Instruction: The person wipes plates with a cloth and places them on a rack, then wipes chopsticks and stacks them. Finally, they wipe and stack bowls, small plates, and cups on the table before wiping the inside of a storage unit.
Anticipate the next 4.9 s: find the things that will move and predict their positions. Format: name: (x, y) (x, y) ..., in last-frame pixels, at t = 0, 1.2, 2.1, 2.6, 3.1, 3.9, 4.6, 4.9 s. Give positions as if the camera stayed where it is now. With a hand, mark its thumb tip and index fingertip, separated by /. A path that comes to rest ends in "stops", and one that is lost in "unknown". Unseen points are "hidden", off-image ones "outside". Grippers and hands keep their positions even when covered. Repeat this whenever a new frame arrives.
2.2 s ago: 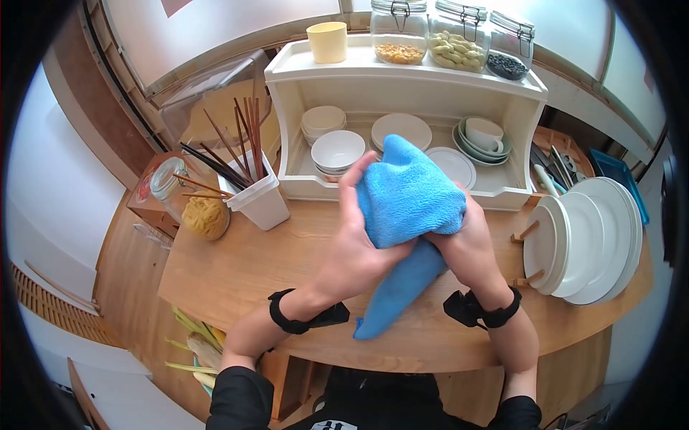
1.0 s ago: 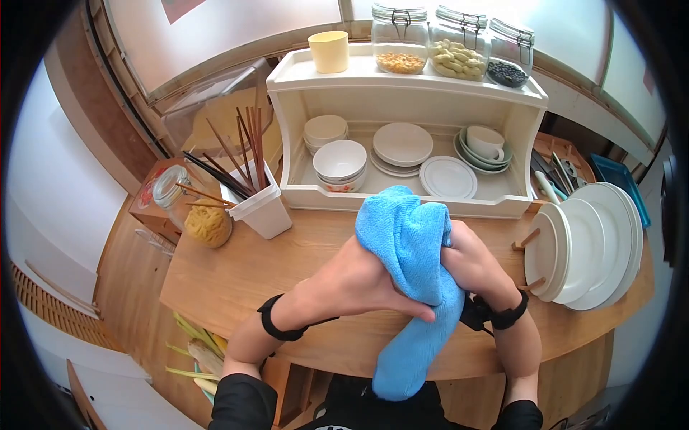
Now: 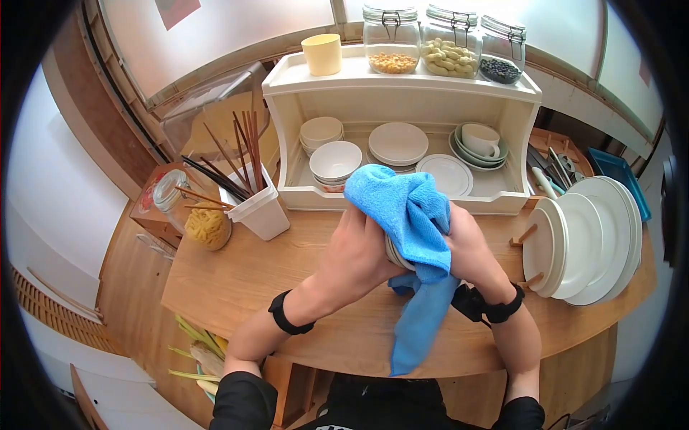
blue cloth: (415, 231) (393, 274) (402, 267) (413, 266) (426, 258) (396, 243) (487, 273) (487, 256)
cream ribbed bowl: (396, 247) (235, 263) (241, 257) (239, 261) stops
left hand: (412, 265)/(402, 196) (254, 280)/(222, 243) (256, 277)/(233, 253) (255, 283)/(235, 258) (278, 302)/(256, 255) (330, 205)/(350, 185) (328, 162)/(312, 147) (352, 173)/(325, 141)
right hand: (413, 225)/(412, 205) (427, 280)/(425, 238) (417, 282)/(421, 270) (442, 258)/(429, 231) (448, 253)/(428, 221) (461, 218)/(463, 214) (534, 179)/(516, 181) (525, 180)/(509, 182)

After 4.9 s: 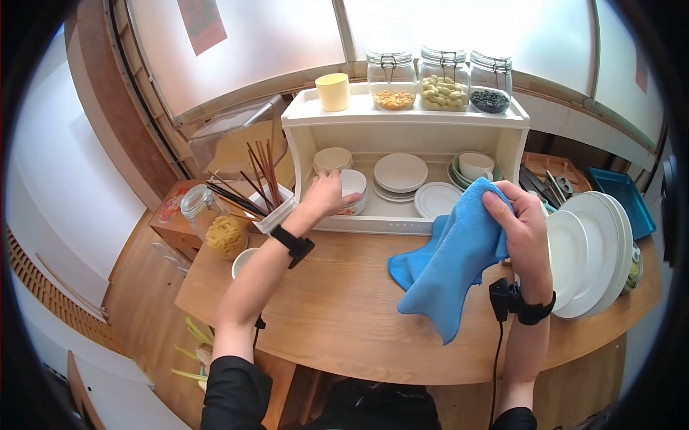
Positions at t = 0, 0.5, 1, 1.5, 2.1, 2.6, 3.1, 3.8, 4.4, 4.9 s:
blue cloth: (452, 258) (456, 261) (453, 261) (410, 246) (452, 236) (439, 242) (440, 226) (435, 232) (413, 230) (417, 226)
small white bowl: (349, 184) (350, 184) (351, 173) (376, 187) (422, 214) (409, 184) (405, 196) (420, 191) (398, 189) (402, 195)
left hand: (357, 197)/(334, 169) (365, 198)/(330, 164) (362, 194)/(334, 148) (417, 241)/(411, 168) (423, 245)/(427, 184) (410, 204)/(408, 173) (402, 206)/(409, 178) (416, 213)/(410, 186) (400, 209)/(402, 191) (406, 209)/(406, 198)
right hand: (486, 195)/(477, 198) (484, 197)/(473, 199) (477, 201)/(465, 200) (434, 220)/(430, 197) (453, 197)/(453, 193) (449, 205)/(440, 199) (438, 211)/(441, 186) (428, 217)/(439, 196) (433, 227)/(425, 197) (431, 246)/(419, 228)

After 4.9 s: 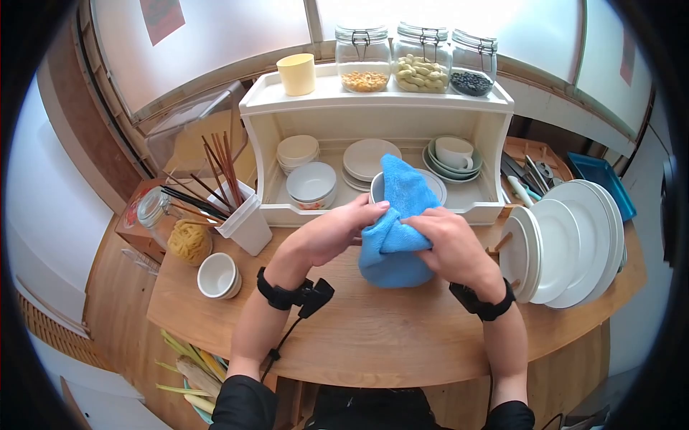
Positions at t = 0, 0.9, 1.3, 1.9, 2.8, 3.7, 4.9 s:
blue cloth: (398, 224) (410, 253) (408, 257) (362, 289) (367, 286) (395, 276) (376, 270)
small white bowl: (382, 191) (381, 254) (374, 264) (227, 320) (183, 284) (179, 288) (179, 288)
left hand: (386, 206)/(383, 191) (390, 261)/(393, 202) (366, 295)/(369, 218) (242, 350)/(207, 284) (201, 302)/(163, 266) (340, 194)/(301, 160) (331, 189)/(294, 151)
right hand: (415, 246)/(400, 226) (428, 243)/(406, 227) (432, 241)/(412, 222) (390, 298)/(382, 257) (388, 301)/(375, 272) (438, 221)/(433, 213) (382, 271)/(391, 267)

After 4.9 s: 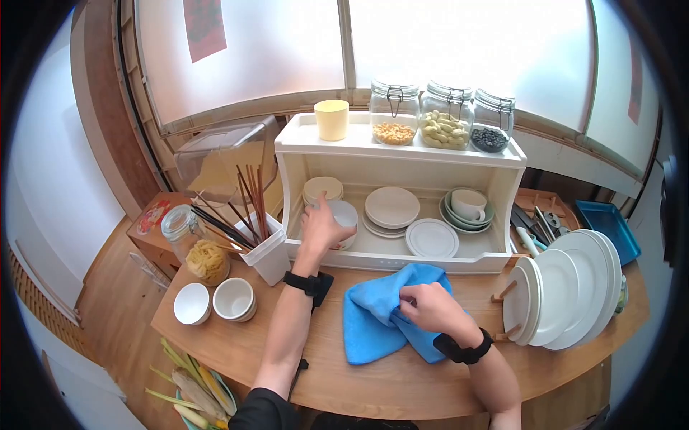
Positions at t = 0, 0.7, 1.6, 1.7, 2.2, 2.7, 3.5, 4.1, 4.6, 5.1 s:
blue cloth: (390, 310) (393, 313) (416, 291) (421, 291) (432, 270) (444, 257) (453, 246) (447, 255) (452, 245) (452, 240)
pale blue-white bowl: (338, 218) (367, 242) (389, 261) (392, 264) (405, 274) (414, 255) (426, 230) (424, 243) (425, 236) (428, 234)
left hand: (352, 231)/(321, 192) (367, 273)/(367, 203) (394, 302)/(428, 220) (399, 300)/(440, 223) (409, 261)/(415, 228) (410, 250)/(420, 232) (418, 235)/(420, 220) (417, 247)/(421, 229) (424, 246)/(426, 237) (428, 247)/(428, 239)
right hand: (395, 311)/(404, 308) (392, 301)/(398, 301) (422, 272)/(435, 249) (418, 275)/(421, 258) (443, 255)/(448, 239) (443, 258)/(448, 236) (442, 252)/(449, 231) (439, 252)/(442, 236) stops

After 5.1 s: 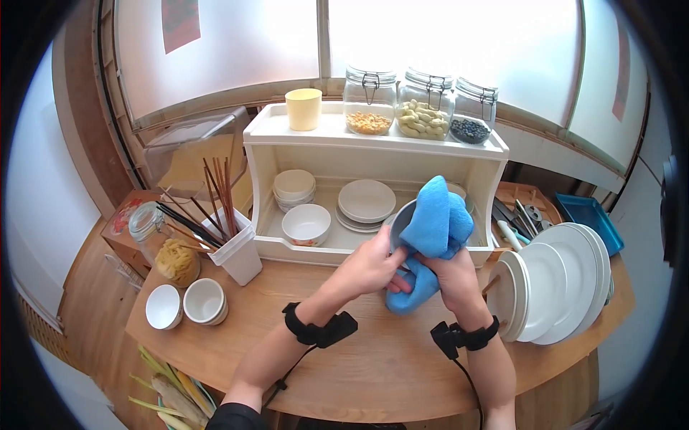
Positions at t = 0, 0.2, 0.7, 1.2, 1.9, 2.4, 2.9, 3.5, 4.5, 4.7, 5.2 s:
blue cloth: (433, 234) (431, 235) (409, 262) (399, 275) (390, 281) (397, 275) (418, 248) (423, 248) (441, 244) (429, 253) (422, 270)
pale blue-white bowl: (406, 228) (402, 231) (375, 266) (232, 353) (233, 340) stops
white bowl with red floral pattern: (306, 226) (306, 226) (306, 226) (306, 226) (306, 226) (306, 226) (306, 226) (310, 222) (398, 253) (391, 236) (392, 239)
left hand: (407, 243)/(406, 233) (402, 244)/(405, 232) (357, 286)/(362, 260) (220, 370)/(228, 371) (225, 355)/(231, 357) (189, 329)/(191, 331) (301, 229)/(295, 222) (288, 221)/(288, 216) (402, 236)/(394, 223) (411, 244)/(403, 219) (393, 229)/(389, 214)
right hand: (417, 252)/(424, 229) (423, 250)/(426, 228) (429, 247)/(419, 258) (425, 250)/(414, 256) (412, 256)/(399, 261) (421, 250)/(410, 256) (445, 238)/(428, 234) (445, 236)/(427, 234) (439, 247)/(458, 220) (430, 261)/(434, 231) (439, 273)/(434, 253)

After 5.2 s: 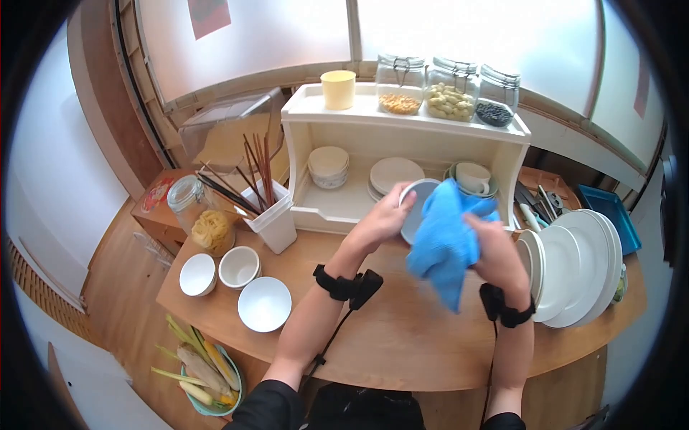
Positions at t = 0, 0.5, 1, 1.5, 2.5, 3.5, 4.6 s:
blue cloth: (447, 239) (450, 225) (490, 216) (442, 248) (475, 276) (407, 274) (405, 281)
white bowl with red floral pattern: (420, 210) (418, 192) (441, 201) (408, 194) (425, 236) (327, 332) (321, 326)
left hand: (421, 200)/(418, 188) (423, 214)/(426, 174) (412, 181)/(434, 201) (417, 208)/(420, 190) (406, 241)/(438, 197) (349, 352)/(323, 303) (284, 329)/(234, 288)
right hand: (462, 242)/(457, 223) (444, 224)/(455, 201) (464, 219)/(474, 203) (447, 232)/(446, 205) (492, 260)/(476, 225) (435, 267)/(420, 242) (371, 331)/(368, 326)

